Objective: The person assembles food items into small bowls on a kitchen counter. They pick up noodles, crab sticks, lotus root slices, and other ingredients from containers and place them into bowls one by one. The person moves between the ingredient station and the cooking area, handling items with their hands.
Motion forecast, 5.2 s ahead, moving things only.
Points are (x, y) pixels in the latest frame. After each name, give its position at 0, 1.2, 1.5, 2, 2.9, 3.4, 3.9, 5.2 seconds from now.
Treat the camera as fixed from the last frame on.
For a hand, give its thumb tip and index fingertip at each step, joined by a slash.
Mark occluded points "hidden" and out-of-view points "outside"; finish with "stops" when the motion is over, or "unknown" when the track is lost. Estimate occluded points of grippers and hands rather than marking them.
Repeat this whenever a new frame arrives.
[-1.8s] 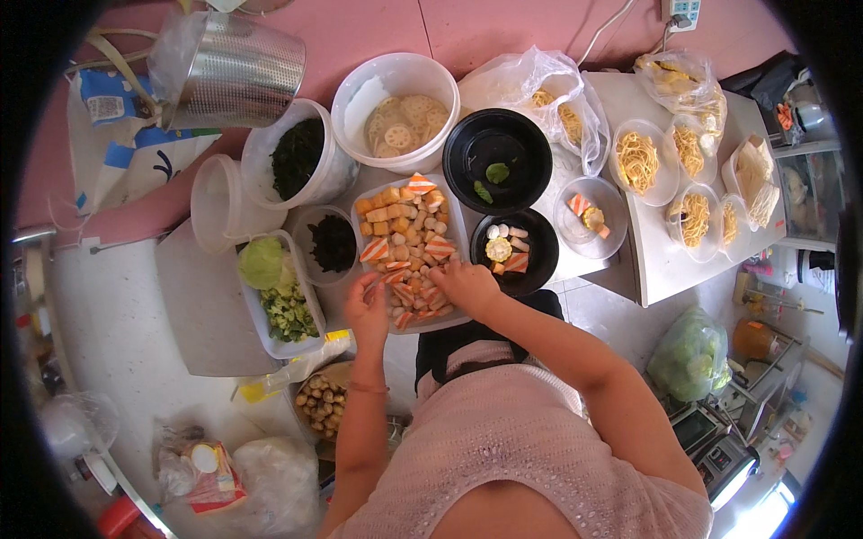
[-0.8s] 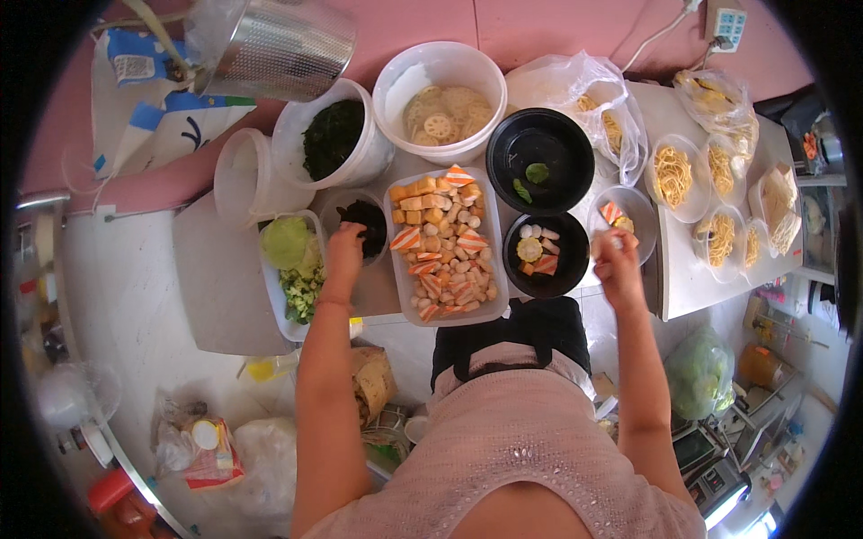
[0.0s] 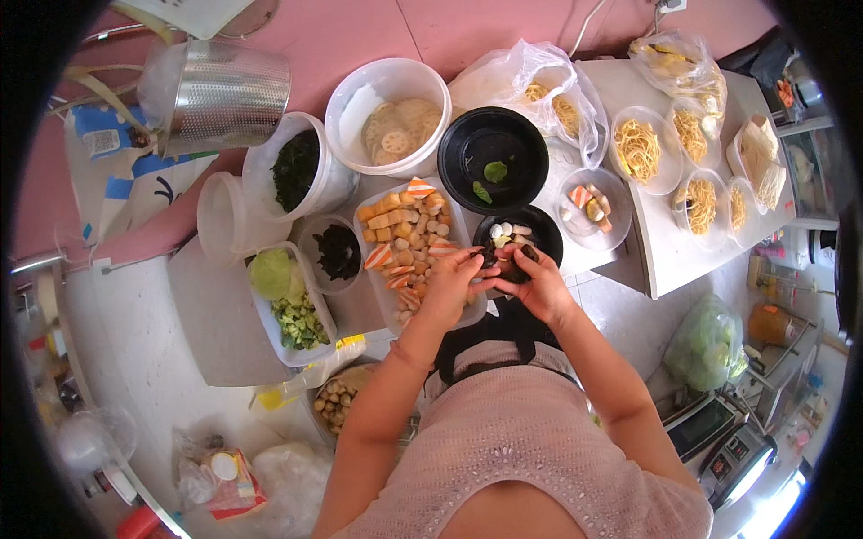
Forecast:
lotus root slices: hidden hidden hidden hidden (400, 119) (484, 203) (518, 244) (506, 238)
black wood ear mushroom pieces: (510, 256) (603, 233) (609, 228) (580, 225) stops
left hand: (479, 255)/(488, 251) (454, 276)/(457, 268) (453, 280)/(456, 272) (425, 280)/(439, 271) (371, 306)/(357, 294) (465, 216)/(460, 195) (506, 245)/(506, 245) (389, 298)/(384, 303)
right hand: (517, 250)/(506, 248) (600, 239)/(603, 215) (618, 217)/(619, 212) (470, 299)/(465, 267) (391, 123)/(382, 109) (497, 194)/(496, 187) (532, 242)/(533, 231) (539, 112)/(535, 105)

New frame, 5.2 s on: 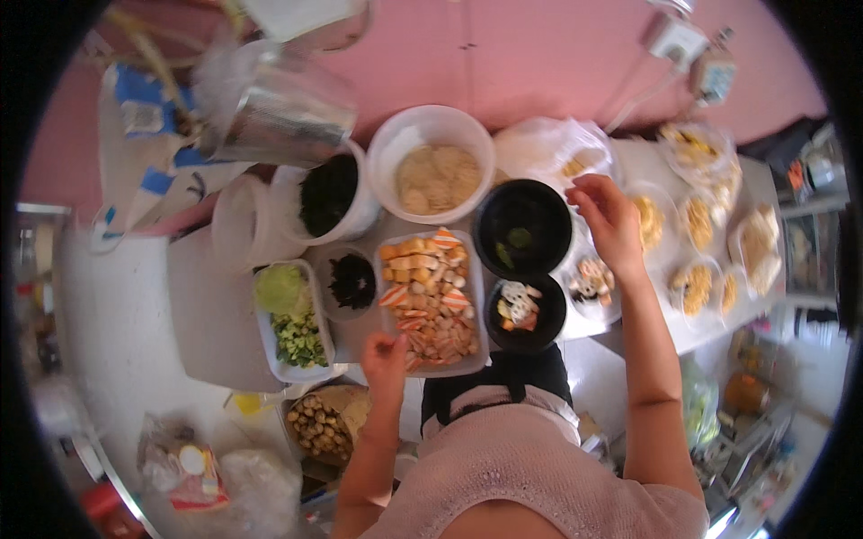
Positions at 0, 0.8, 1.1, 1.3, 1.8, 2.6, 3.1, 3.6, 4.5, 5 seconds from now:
clear plastic bowl of noodles and corn: (649, 221) (649, 221) (649, 221) (649, 221) (649, 221) (649, 221) (649, 221) (646, 222) (602, 230) (602, 230)
bunch of yellow noodles: hidden hidden hidden hidden hidden (594, 154) (709, 193) (603, 300) stops
bunch of yellow noodles: hidden hidden hidden hidden hidden hidden hidden hidden (577, 169) (597, 167)
single lotus root slice: hidden (464, 177) (590, 270) (592, 273) (592, 273) (592, 273) (592, 273) hidden hidden hidden
left hand: (400, 338)/(394, 341) (373, 402)/(366, 396) (364, 370)/(362, 368) (370, 355)/(355, 338) (369, 377)/(356, 358) (377, 368)/(370, 349) (377, 361)/(372, 346) (377, 356)/(373, 340) (442, 366)/(439, 351) (584, 324)/(592, 304)
right hand: (577, 195)/(574, 187) (474, 174)/(469, 173) (615, 275)/(612, 264) (615, 276)/(615, 261) (580, 182)/(575, 181) (612, 134)/(609, 116) (736, 178)/(728, 154) (619, 259)/(613, 244) (582, 186)/(577, 171) (621, 161)/(617, 146)

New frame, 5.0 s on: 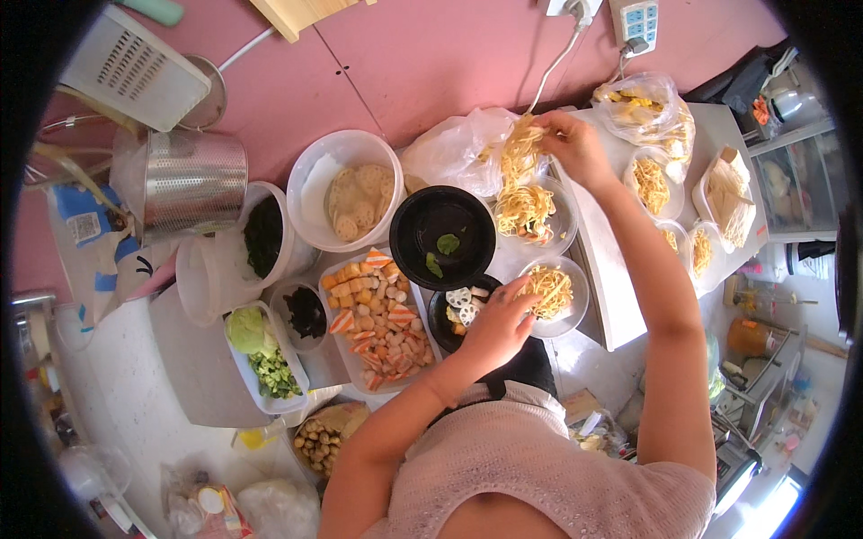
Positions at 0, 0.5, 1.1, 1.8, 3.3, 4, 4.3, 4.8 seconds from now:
clear plastic bowl of noodles and corn: (534, 216) (534, 216) (534, 216) (557, 201) (587, 158) stops
bunch of yellow noodles: (520, 151) (598, 176) (472, 307) (472, 307) (477, 303) (466, 317) stops
left hand: (529, 319)/(534, 298) (394, 368)/(391, 356) (398, 374)/(398, 362) (402, 364)/(402, 353) (472, 331)/(481, 306) (453, 330)/(454, 317) (444, 339)/(442, 316) (405, 357)/(402, 345)
right hand: (540, 139)/(532, 125) (628, 180)/(622, 154) (553, 267)/(548, 246) (591, 231)/(587, 219) (559, 293)/(553, 282) (574, 291)/(578, 275) (558, 288)/(558, 273) (520, 302)/(520, 299)

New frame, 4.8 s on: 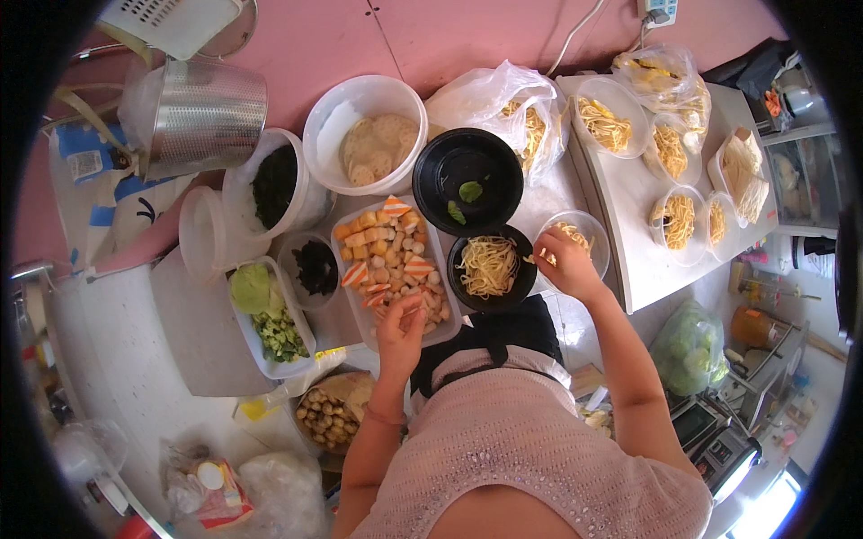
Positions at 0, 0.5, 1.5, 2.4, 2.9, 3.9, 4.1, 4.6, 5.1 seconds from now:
clear plastic bowl of mixed ingredients: (574, 248) (574, 248) (574, 248) (574, 248) (574, 248) (610, 294) (668, 322) (740, 261) (747, 239)
small black bowl: (491, 268) (491, 268) (491, 268) (491, 268) (491, 268) (495, 271) (509, 272) (584, 218) (583, 225)
bunch of yellow noodles: (565, 241) (561, 254) (561, 254) (561, 254) (561, 254) (602, 292) (658, 316) (737, 260) (743, 236)
bunch of yellow noodles: (487, 265) (487, 265) (487, 265) (487, 265) (487, 265) (492, 269) (506, 271) (586, 221) (585, 226)
green leaves: (467, 197) (467, 197) hidden (466, 225) hidden hidden hidden hidden hidden
left hand: (422, 311)/(419, 298) (421, 311)/(420, 299) (412, 329)/(409, 316) (404, 330)/(400, 315) (399, 320)/(395, 307) (459, 261)/(456, 245) (470, 266)/(468, 252) (541, 235)/(531, 221) (545, 249)/(530, 235)
right hand: (543, 256)/(543, 253) (591, 249)/(590, 239) (465, 201)/(449, 194) (469, 239)/(462, 227) (602, 362)/(598, 359) (617, 333)/(621, 320) (656, 352)/(660, 342) (733, 284)/(734, 279) (737, 247)/(724, 244)

